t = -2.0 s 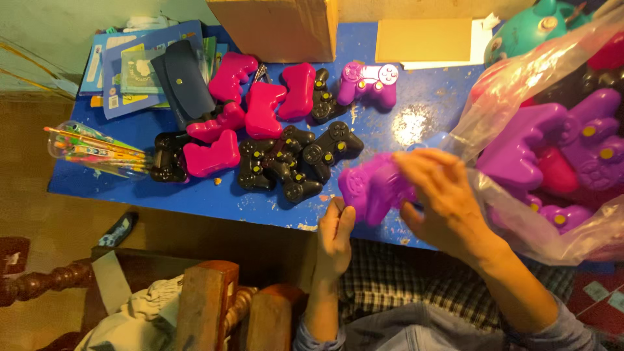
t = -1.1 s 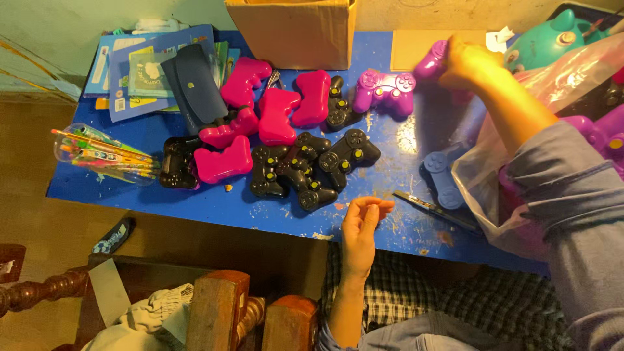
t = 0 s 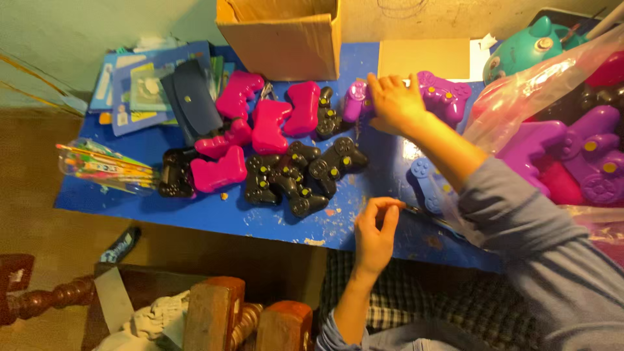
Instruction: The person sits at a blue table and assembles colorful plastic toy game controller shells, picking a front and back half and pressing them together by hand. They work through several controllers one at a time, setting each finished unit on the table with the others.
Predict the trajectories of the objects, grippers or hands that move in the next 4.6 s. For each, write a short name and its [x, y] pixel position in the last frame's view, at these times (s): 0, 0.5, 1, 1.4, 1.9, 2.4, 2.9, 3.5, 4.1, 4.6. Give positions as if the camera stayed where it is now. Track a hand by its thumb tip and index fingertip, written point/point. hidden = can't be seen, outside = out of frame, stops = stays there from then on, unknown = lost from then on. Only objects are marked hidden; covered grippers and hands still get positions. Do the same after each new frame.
purple controller shell: [363, 99] [366, 124] [375, 106] [378, 115] [368, 109] stops
purple controller shell: [444, 96] [444, 96] [422, 93] [413, 72] [378, 101] [386, 112] [386, 122] stops
purple controller shell: [446, 110] [446, 110] [446, 110] [446, 110] [446, 110] [433, 109] [391, 107] stops
light blue controller shell: [429, 184] [429, 184] [429, 184] [429, 184] [429, 184] [429, 184] [429, 184] [429, 184] [450, 183] [399, 200]
left hand: [395, 207]/[397, 204] [372, 126]/[354, 102] [389, 105]/[359, 96] [374, 92]/[356, 83] [396, 116]/[351, 88] [390, 109]/[359, 89] [357, 92]/[353, 83] [374, 132]/[372, 118] [462, 183]/[428, 131] [371, 200]/[373, 157]
right hand: [368, 125]/[365, 65] [363, 120]/[335, 97] [419, 121]/[427, 68] [416, 87]/[404, 43] [386, 99]/[365, 74] [428, 95]/[424, 83] [397, 111]/[373, 99] [421, 172]/[417, 136] [480, 179]/[486, 177] [455, 191]/[455, 175]

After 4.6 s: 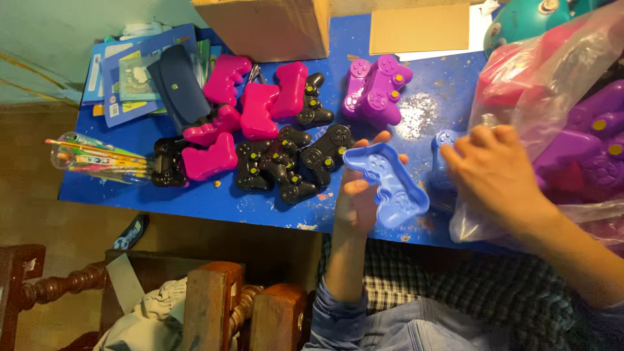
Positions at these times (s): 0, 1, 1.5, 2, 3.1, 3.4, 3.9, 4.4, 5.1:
light blue controller shell: [388, 183] [361, 180] [382, 200] [399, 191] [423, 115] stops
light blue controller shell: [447, 161] [404, 200] [392, 192] [405, 181] [429, 102] stops
black controller shell: [327, 150] [327, 150] [327, 150] [327, 150] [340, 158] [349, 169] [364, 190] [367, 202] [434, 153]
black controller shell: hidden hidden hidden hidden [339, 146] [336, 146] [341, 150] [341, 150] [335, 158]
clear plastic bag of controller shells: [548, 137] [537, 144] stops
left hand: [365, 184]/[366, 139] [349, 172]/[345, 157] [354, 177]/[344, 148] [375, 170]/[369, 145] [351, 174]/[323, 145] [359, 185]/[336, 156] [370, 212]/[349, 176] [317, 182]/[308, 170] [341, 176]/[317, 156]
right hand: [453, 170]/[453, 154] [409, 235]/[415, 204] [406, 233]/[385, 220] [399, 225]/[402, 191] [412, 146]/[418, 96] [424, 147]/[424, 106] [409, 186]/[405, 156] [407, 196]/[404, 197] [451, 188]/[458, 189]

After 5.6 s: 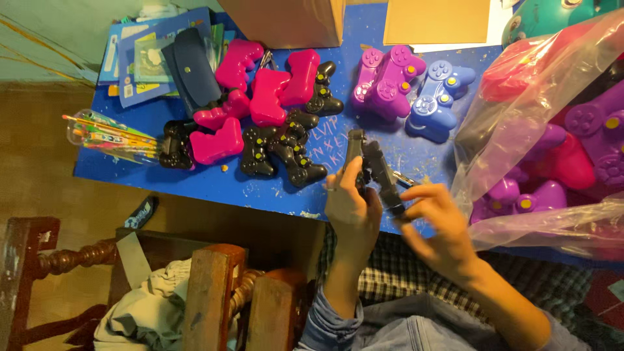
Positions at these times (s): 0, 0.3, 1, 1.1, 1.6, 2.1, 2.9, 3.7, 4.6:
black controller shell: [384, 179] [425, 171] [457, 164] [453, 164] [441, 173] [402, 199] [392, 194] [341, 78] [352, 87]
black controller shell: [358, 161] [367, 165] [356, 173] [351, 175] [350, 175] [370, 172] [383, 192] [345, 90] [354, 96]
left hand: [363, 184]/[350, 163] [368, 187]/[350, 163] [359, 198]/[320, 163] [353, 200]/[314, 165] [350, 200]/[312, 165] [358, 194]/[336, 161] [380, 212]/[370, 180] [344, 53]/[333, 44] [362, 86]/[356, 68]
right hand: [407, 220]/[415, 213] [408, 221]/[413, 211] [501, 190]/[487, 181] [498, 191]/[483, 182] [478, 201]/[470, 184] [457, 206]/[442, 177] [409, 210]/[410, 169] [403, 232]/[399, 203] [396, 225]/[392, 199]

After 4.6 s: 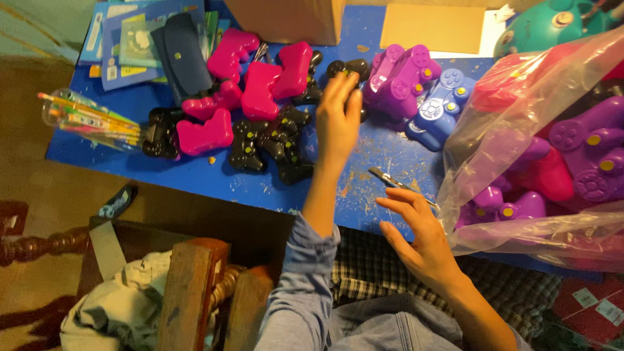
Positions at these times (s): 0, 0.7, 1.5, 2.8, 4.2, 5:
black controller shell: [285, 130] [317, 138] [322, 161] [329, 170] [376, 194] [347, 192]
black controller shell: [287, 161] [343, 164] [391, 159] [404, 177] [413, 186] [364, 178]
left hand: [357, 86]/[351, 67] [346, 171]/[310, 153] [323, 197]/[311, 170] [325, 184]/[315, 163] [401, 243]/[354, 177] [346, 220]/[332, 174]
right hand: [382, 226]/[379, 201] [370, 196]/[370, 172] [405, 179]/[401, 153] [414, 209]/[407, 166] [440, 196]/[409, 169] [366, 212]/[374, 175]

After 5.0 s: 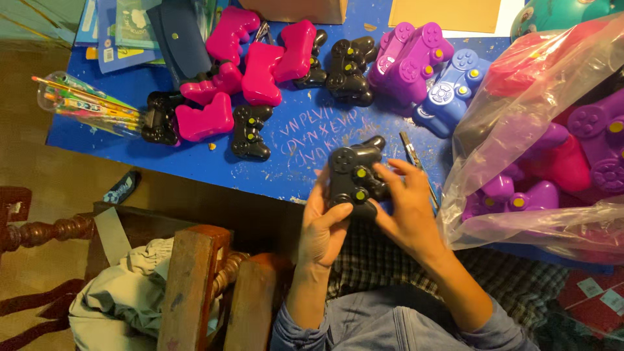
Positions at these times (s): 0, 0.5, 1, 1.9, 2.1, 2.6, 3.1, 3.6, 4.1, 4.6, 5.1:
black controller shell: [351, 180] [366, 189] [367, 196] [373, 205] [372, 206] [370, 205] [367, 205] [366, 205] stops
blue and black utility knife: [419, 171] [420, 155] [411, 203] [400, 214] [398, 214] [398, 213] [395, 213] stops
left hand: [349, 208]/[336, 161] [356, 207]/[360, 170] [377, 210]/[367, 177] [390, 224]/[372, 192] [388, 225]/[370, 193] [386, 225]/[367, 195] [384, 224]/[366, 194] [384, 224]/[365, 196] [382, 223]/[365, 195] [380, 222]/[364, 193] [377, 219]/[368, 189]
right hand: [370, 201]/[379, 162] [415, 159]/[420, 141] [408, 210]/[411, 201] [404, 215]/[407, 206] [402, 215]/[405, 207] [402, 214]/[403, 206] [398, 213]/[399, 206] [398, 214]/[400, 208] [397, 213]/[398, 206] stops

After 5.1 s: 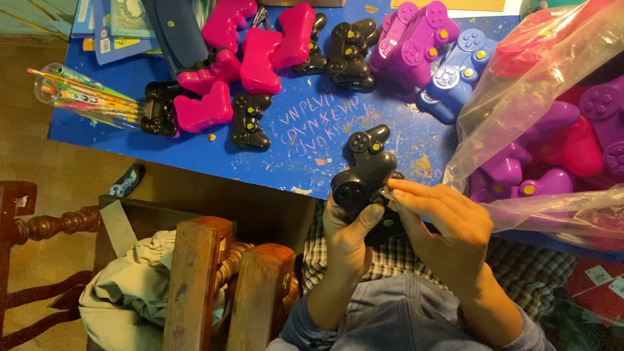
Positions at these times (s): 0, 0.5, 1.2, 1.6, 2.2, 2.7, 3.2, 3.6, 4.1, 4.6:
black controller shell: [365, 191] [364, 191] [364, 190] [350, 177] [320, 173] [348, 174] [361, 41] [367, 48] stops
black controller shell: [368, 150] [368, 150] [368, 150] [368, 150] [367, 159] [346, 165] [355, 29] [369, 35] stops
black controller shell: [251, 122] [251, 122] [251, 122] [251, 122] [251, 122] [251, 122] [251, 122] [251, 122] [251, 122] [282, 122]
blue and black utility knife: [393, 200] [391, 201] [389, 202] [428, 153] stops
left hand: [379, 208]/[370, 178] [378, 209]/[371, 181] [376, 208]/[369, 181] [348, 178]/[336, 160] [313, 170]/[307, 156] [327, 165]/[342, 150] [344, 145]/[348, 121] [353, 145]/[356, 129] [301, 169]/[281, 161] [306, 164]/[283, 158]
right hand: [396, 198]/[399, 192] [395, 200]/[398, 197] [398, 205]/[401, 199] [420, 152]/[420, 129] [371, 197]/[372, 157] [360, 215]/[357, 175] [359, 81]/[360, 34] [370, 86]/[381, 31] [281, 145]/[270, 112] [314, 138]/[305, 116]

